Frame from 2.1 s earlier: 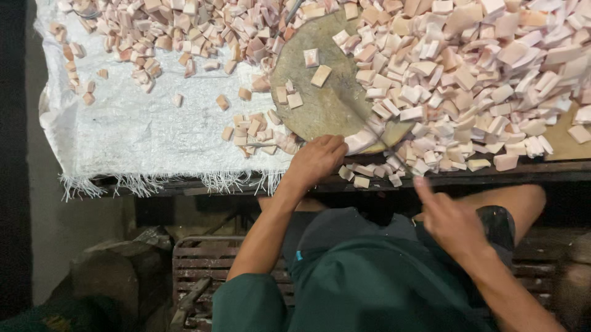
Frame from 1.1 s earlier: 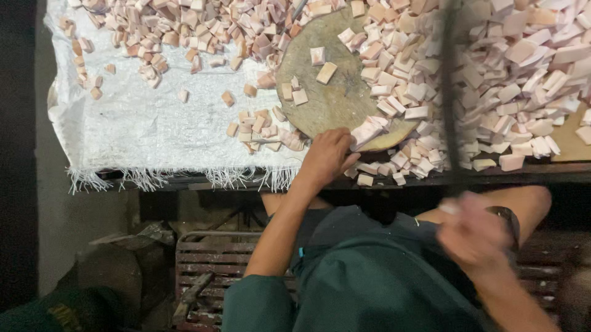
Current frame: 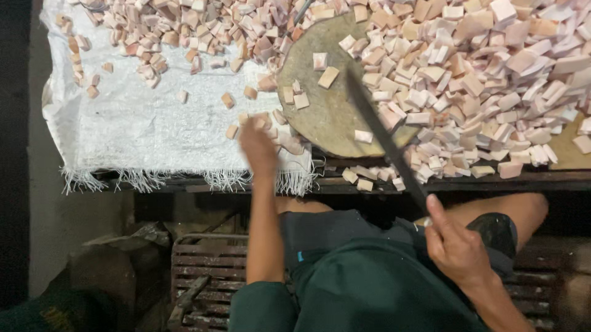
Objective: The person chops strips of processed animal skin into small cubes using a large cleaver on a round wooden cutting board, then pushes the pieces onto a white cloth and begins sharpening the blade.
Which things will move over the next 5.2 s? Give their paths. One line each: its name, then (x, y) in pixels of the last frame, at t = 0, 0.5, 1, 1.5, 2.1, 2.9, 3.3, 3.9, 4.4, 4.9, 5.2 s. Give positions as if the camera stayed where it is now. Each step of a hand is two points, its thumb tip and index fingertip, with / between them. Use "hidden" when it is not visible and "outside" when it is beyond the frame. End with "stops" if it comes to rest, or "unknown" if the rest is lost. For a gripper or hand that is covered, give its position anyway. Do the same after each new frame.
large steel cleaver: (392, 149) (399, 128) (415, 124) (406, 136) (400, 142) (417, 124) (384, 144) (452, 114) (405, 143) (411, 84) (423, 31)
pale strip of animal skin: (290, 142) (290, 138) (282, 136) (377, 136) (373, 141) (370, 142) (367, 144) (369, 144) (370, 150) hidden hidden
left hand: (259, 129)/(255, 118) (301, 151)/(291, 137) (290, 138)/(284, 128) (359, 156)/(363, 144) (357, 159)/(358, 155) (359, 155)/(359, 151) (352, 157)/(353, 156) (356, 156)/(354, 152) (355, 154)/(352, 145) (353, 136)/(344, 121) (354, 131)/(347, 120)
right hand: (430, 225)/(433, 197) (431, 194)/(431, 165) (438, 196)/(444, 169) (431, 203)/(438, 175) (435, 212)/(431, 183) (454, 213)/(455, 194) (424, 215)/(420, 185) (452, 217)/(458, 214) (444, 226)/(446, 196) (465, 130)/(453, 103) (448, 84)/(446, 49)

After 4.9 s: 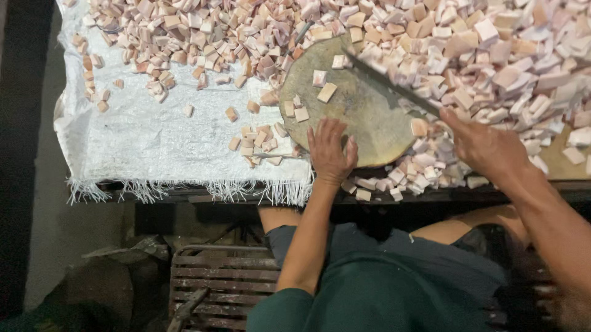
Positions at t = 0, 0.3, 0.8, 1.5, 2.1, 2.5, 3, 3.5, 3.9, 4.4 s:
large steel cleaver: (406, 94) (421, 42) (368, 75) (363, 49) (371, 53) (396, 47) (418, 90) (549, 208) (528, 279) (537, 257)
left hand: (351, 142)/(342, 127) (352, 137)/(346, 126) (358, 111)/(336, 91) (354, 122)/(367, 105) (331, 64)/(339, 59) (379, 107)/(376, 88) (386, 90)/(381, 46) (404, 202)/(419, 178) (417, 193)/(426, 164) (410, 189)/(419, 164)
right hand: (457, 139)/(446, 114) (441, 95)/(440, 62) (384, 142)/(382, 120) (392, 141)/(389, 124) (423, 161)/(421, 140) (425, 147)/(431, 125) (457, 146)/(466, 133) (509, 287)/(526, 290) (494, 299)/(515, 304) (476, 273)/(504, 275)

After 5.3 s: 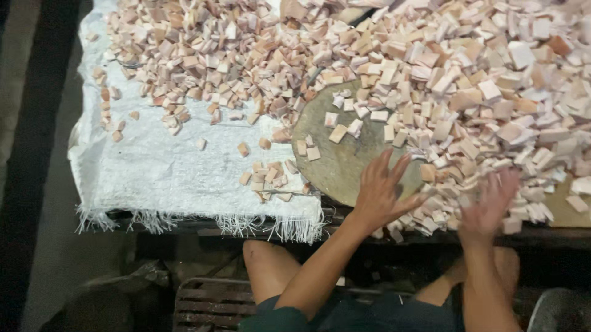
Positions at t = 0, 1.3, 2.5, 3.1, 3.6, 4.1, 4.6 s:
steel rod with black and red handle: (332, 51) (332, 51) (301, 33) (233, 31) (236, 38) (211, 48) (213, 48)
heap of chopped skin cubes: (448, 171) (303, 106) (274, 97) (302, 70) (275, 92) (238, 126) (248, 130)
left hand: (423, 199)/(405, 155) (286, 101)/(282, 92) (266, 81)/(264, 91) (234, 89)/(232, 89) (233, 87)/(229, 82) (203, 97)/(200, 94) (214, 103)/(210, 97)
right hand: (464, 201)/(514, 176) (306, 86)/(308, 58) (261, 108)/(279, 60) (363, 34)/(364, 26) (284, 60)/(287, 62) (258, 111)/(250, 89) (268, 117)/(276, 87)

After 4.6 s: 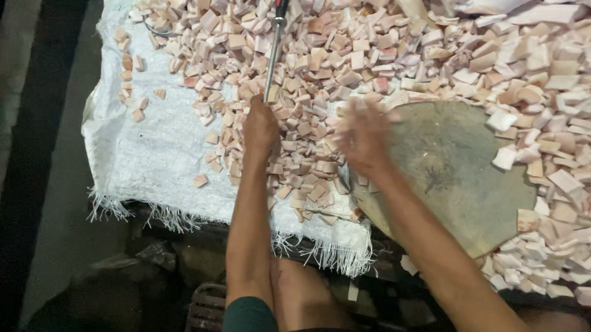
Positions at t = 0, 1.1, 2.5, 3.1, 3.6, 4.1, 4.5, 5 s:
steel rod with black and red handle: (277, 35) (308, 30) stops
heap of chopped skin cubes: (309, 148) outside (301, 100) (286, 130) (301, 112) (296, 128) (296, 128) (555, 257)
left hand: (268, 104)/(263, 95) outside (331, 135)/(297, 98) (429, 233)/(418, 171) (328, 145)/(284, 126) (455, 305)/(436, 273) (493, 316)/(486, 275) (521, 306)/(531, 278)
right hand: (337, 135)/(353, 100) outside (310, 94)/(316, 77) (515, 174)/(538, 149) (334, 114)/(340, 80) outside/(578, 289) (502, 276)/(540, 274) (528, 262)/outside

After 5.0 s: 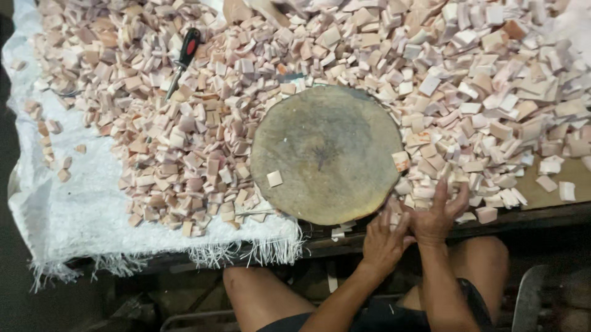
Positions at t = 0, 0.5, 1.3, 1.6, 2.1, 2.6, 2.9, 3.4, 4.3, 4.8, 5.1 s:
heap of chopped skin cubes: (420, 189) (447, 135) (374, 68) (320, 61) (236, 84) (184, 107) (163, 111) (180, 154) (180, 154) (387, 87) (337, 77)
left hand: (415, 239)/(405, 211) (439, 178)/(458, 164) (379, 94)/(356, 50) (322, 87)/(293, 49) (244, 106)/(210, 80) (192, 132)/(161, 108) (167, 142)/(135, 119) (235, 195)/(201, 182) (395, 180)/(372, 131) (387, 121)/(374, 92) (349, 103)/(335, 86)
right hand: (401, 200)/(440, 183) (462, 134)/(479, 121) (378, 51)/(370, 56) (314, 43)/(310, 50) (217, 76)/(228, 83) (173, 104)/(179, 112) (152, 106)/(174, 111) (190, 169)/(206, 135) (414, 196)/(427, 175) (405, 103)/(423, 77) (357, 79)/(361, 56)

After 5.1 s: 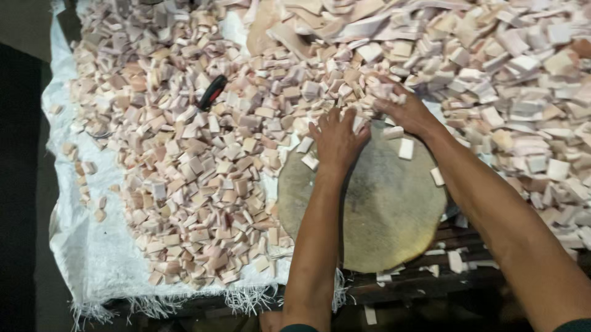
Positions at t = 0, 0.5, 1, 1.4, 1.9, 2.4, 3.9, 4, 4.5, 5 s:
heap of chopped skin cubes: (356, 97) (285, 107) (216, 146) (206, 171) (206, 171) (206, 171) (206, 171) (206, 171) (206, 171) (222, 157)
left hand: (368, 128)/(353, 110) (295, 137)/(280, 125) (238, 175)/(220, 157) (294, 210)/(270, 188) (323, 222)/(284, 200) (366, 276)/(356, 264) (398, 187)/(383, 148) (384, 179)/(371, 144) (338, 181)/(295, 156) (329, 178)/(301, 151)
right hand: (377, 101)/(381, 76) (293, 118)/(300, 90) (216, 157)/(226, 128) (303, 221)/(283, 197) (388, 134)/(390, 115) (423, 272)/(460, 242) (396, 147)/(433, 112) (368, 132)/(400, 98) (388, 58)/(397, 52) (239, 132)/(250, 128)

